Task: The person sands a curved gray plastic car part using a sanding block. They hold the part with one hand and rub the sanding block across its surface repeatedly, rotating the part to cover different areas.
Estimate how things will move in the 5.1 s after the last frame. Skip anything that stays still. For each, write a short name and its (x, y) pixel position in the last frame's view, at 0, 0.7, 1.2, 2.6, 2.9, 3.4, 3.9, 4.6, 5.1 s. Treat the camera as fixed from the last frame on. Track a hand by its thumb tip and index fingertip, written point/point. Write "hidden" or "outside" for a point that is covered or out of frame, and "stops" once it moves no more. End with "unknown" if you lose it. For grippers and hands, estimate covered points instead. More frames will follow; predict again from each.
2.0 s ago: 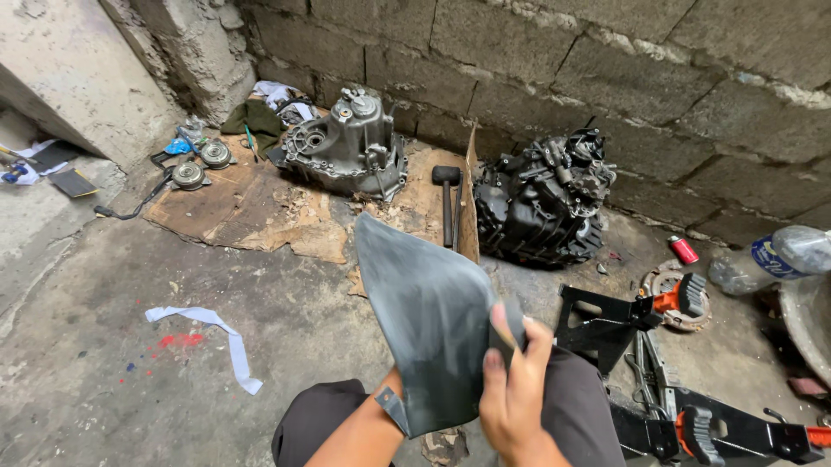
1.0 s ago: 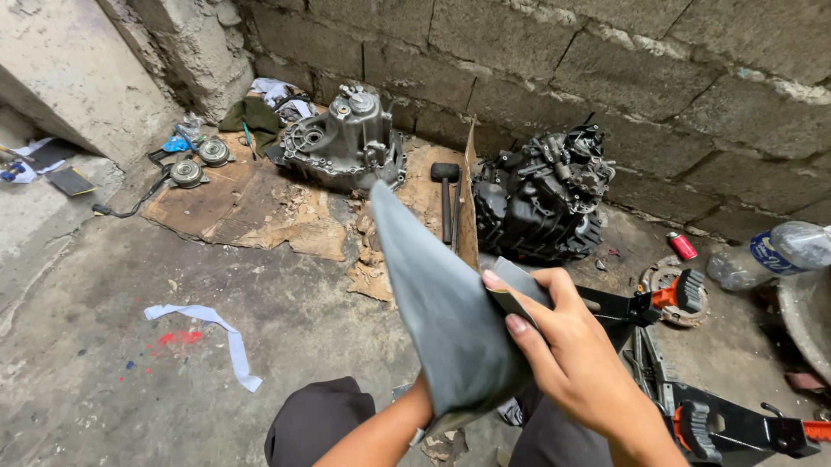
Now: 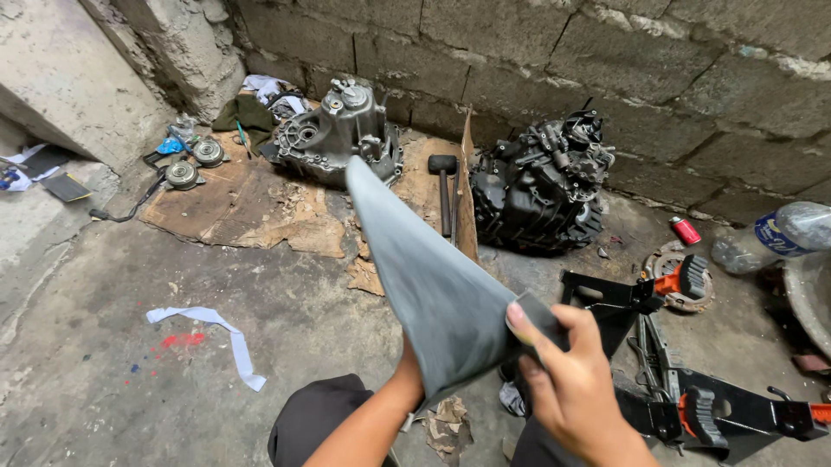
curved gray plastic mud flap: (432, 296) (442, 272) (443, 265) (429, 295) (436, 301) (452, 304) (438, 321) (437, 308) (444, 300)
sanding block wrapped in sandpaper: (538, 324) (497, 313) (494, 302) (492, 302) (505, 291) (518, 292) (511, 319) (506, 289) (511, 290)
left hand: (453, 294)/(472, 279) (437, 282)/(420, 256) (427, 276)/(438, 259) (439, 283)/(465, 274) (427, 285)/(459, 278) (450, 292)/(473, 279) (462, 308)/(487, 303) (455, 299)/(478, 291) (455, 289)/(468, 274)
right hand: (519, 355)/(507, 308) (480, 338)/(482, 299) (479, 328)/(477, 288) (487, 321)/(490, 284) (501, 317)/(502, 273) (529, 314)/(507, 277) (505, 348)/(514, 307) (508, 321)/(502, 272) (518, 314)/(502, 270)

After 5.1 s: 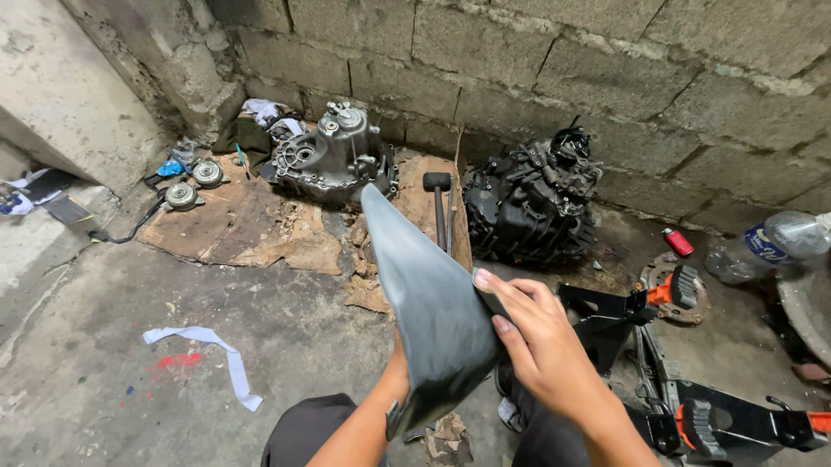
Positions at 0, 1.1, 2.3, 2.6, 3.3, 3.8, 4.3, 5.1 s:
curved gray plastic mud flap: (432, 311) (424, 301) (416, 295) (429, 293) (437, 282) (427, 279) (418, 279) (446, 293)
sanding block wrapped in sandpaper: (491, 298) (489, 304) (469, 307) (459, 340) (466, 307) (460, 317) (451, 321) (489, 282)
left hand: (443, 301)/(455, 286) (415, 292)/(444, 283) (409, 274)/(441, 266) (409, 269)/(442, 258) (437, 272)/(477, 264) (422, 274)/(452, 267) (409, 268)/(443, 258) (459, 287)/(495, 275)
right hand: (498, 321)/(481, 279) (489, 325)/(486, 283) (460, 334)/(460, 292) (453, 370)/(461, 320) (463, 322)/(476, 285) (447, 330)/(471, 320) (430, 338)/(457, 335) (467, 299)/(503, 258)

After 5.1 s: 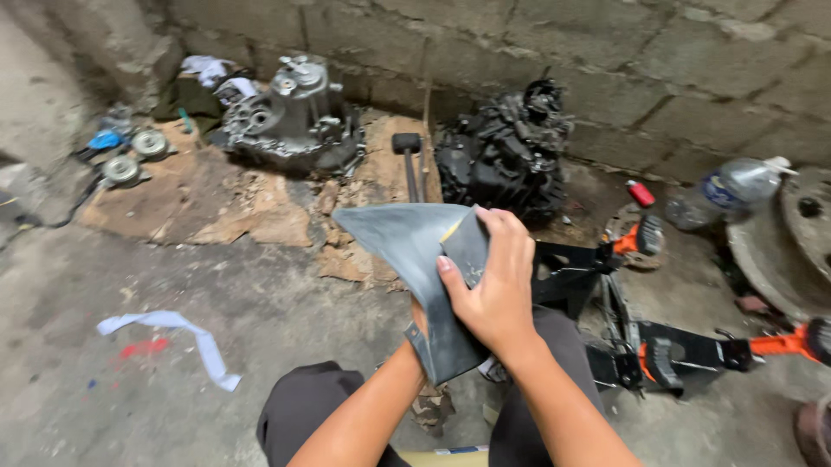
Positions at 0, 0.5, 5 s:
curved gray plastic mud flap: (422, 259) (440, 252) hidden
sanding block wrapped in sandpaper: (467, 246) (499, 258) hidden
right hand: (445, 265)/(481, 219) (477, 286)/(522, 228) unknown

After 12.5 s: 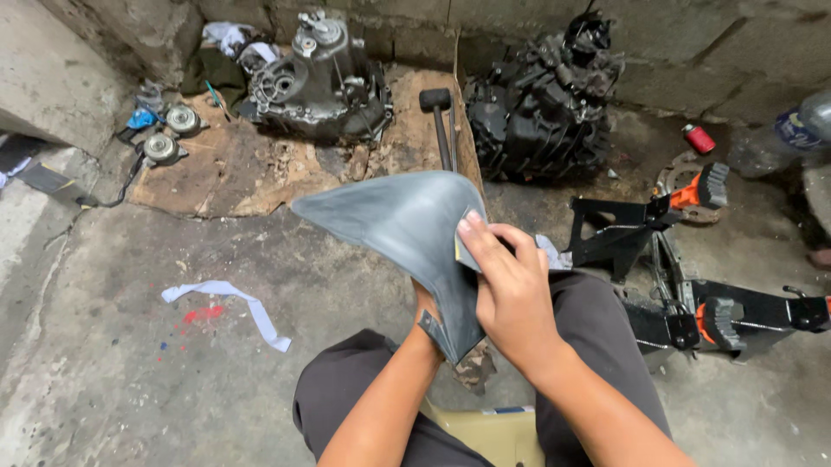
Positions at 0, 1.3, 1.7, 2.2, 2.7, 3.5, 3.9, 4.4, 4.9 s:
curved gray plastic mud flap: (413, 233) (424, 221) (429, 220) (419, 217) (412, 218) (395, 217) (388, 210) (398, 214) (413, 225)
sanding block wrapped in sandpaper: (469, 243) (467, 315) (468, 286) (454, 274) (443, 305) (439, 297) (439, 279) (445, 266) (467, 250)
left hand: (418, 231)/(444, 212) (440, 214)/(456, 201) (438, 207)/(449, 195) (441, 214)/(450, 203) (423, 199)/(431, 187) (395, 187)/(401, 173) (394, 185)/(400, 171) (402, 190)/(407, 176) (417, 201)/(423, 187)
right hand: (488, 277)/(466, 234) (488, 328)/(460, 286) (489, 315)/(462, 273) (477, 308)/(450, 264) (470, 327)/(440, 285) (467, 317)/(434, 275) (468, 304)/(434, 260) (471, 290)/(442, 247) (487, 273)/(465, 231)

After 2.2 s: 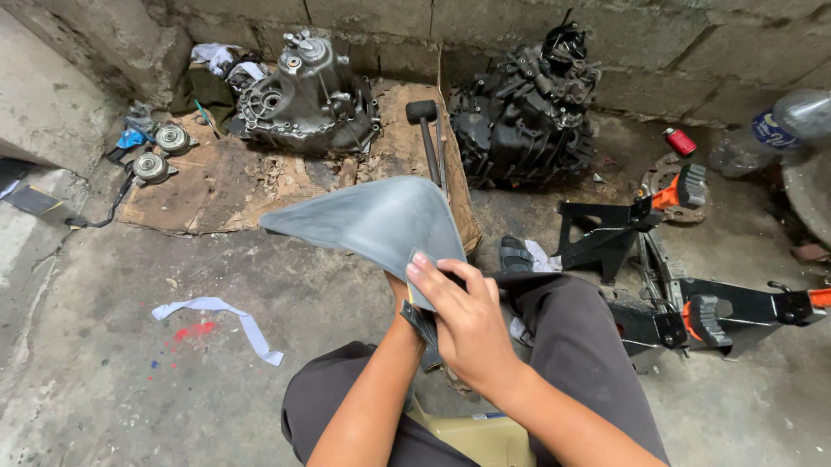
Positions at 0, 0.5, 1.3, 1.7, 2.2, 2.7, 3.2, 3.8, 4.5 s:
curved gray plastic mud flap: (392, 228) (385, 230) (368, 229) (361, 223) (371, 226) (387, 237) (391, 240) (407, 244) (392, 234)
sanding block wrapped in sandpaper: (422, 283) (412, 314) (409, 306) (408, 288) (415, 275) (436, 259) (431, 237) (442, 220) (437, 292)
left hand: (413, 225)/(423, 214) (394, 211)/(403, 199) (366, 200)/(373, 186) (366, 198)/(373, 185) (373, 203)/(380, 189) (389, 213)/(396, 199) (404, 213)/(413, 198) (427, 226)/(437, 211) (413, 225)/(422, 209)
right hand: (447, 315)/(417, 273) (440, 335)/(407, 294) (437, 324)/(402, 285) (438, 311)/(402, 270) (441, 298)/(409, 257) (457, 281)/(432, 241) (456, 268)/(427, 227) (463, 249)/(436, 209) (463, 309)/(435, 266)

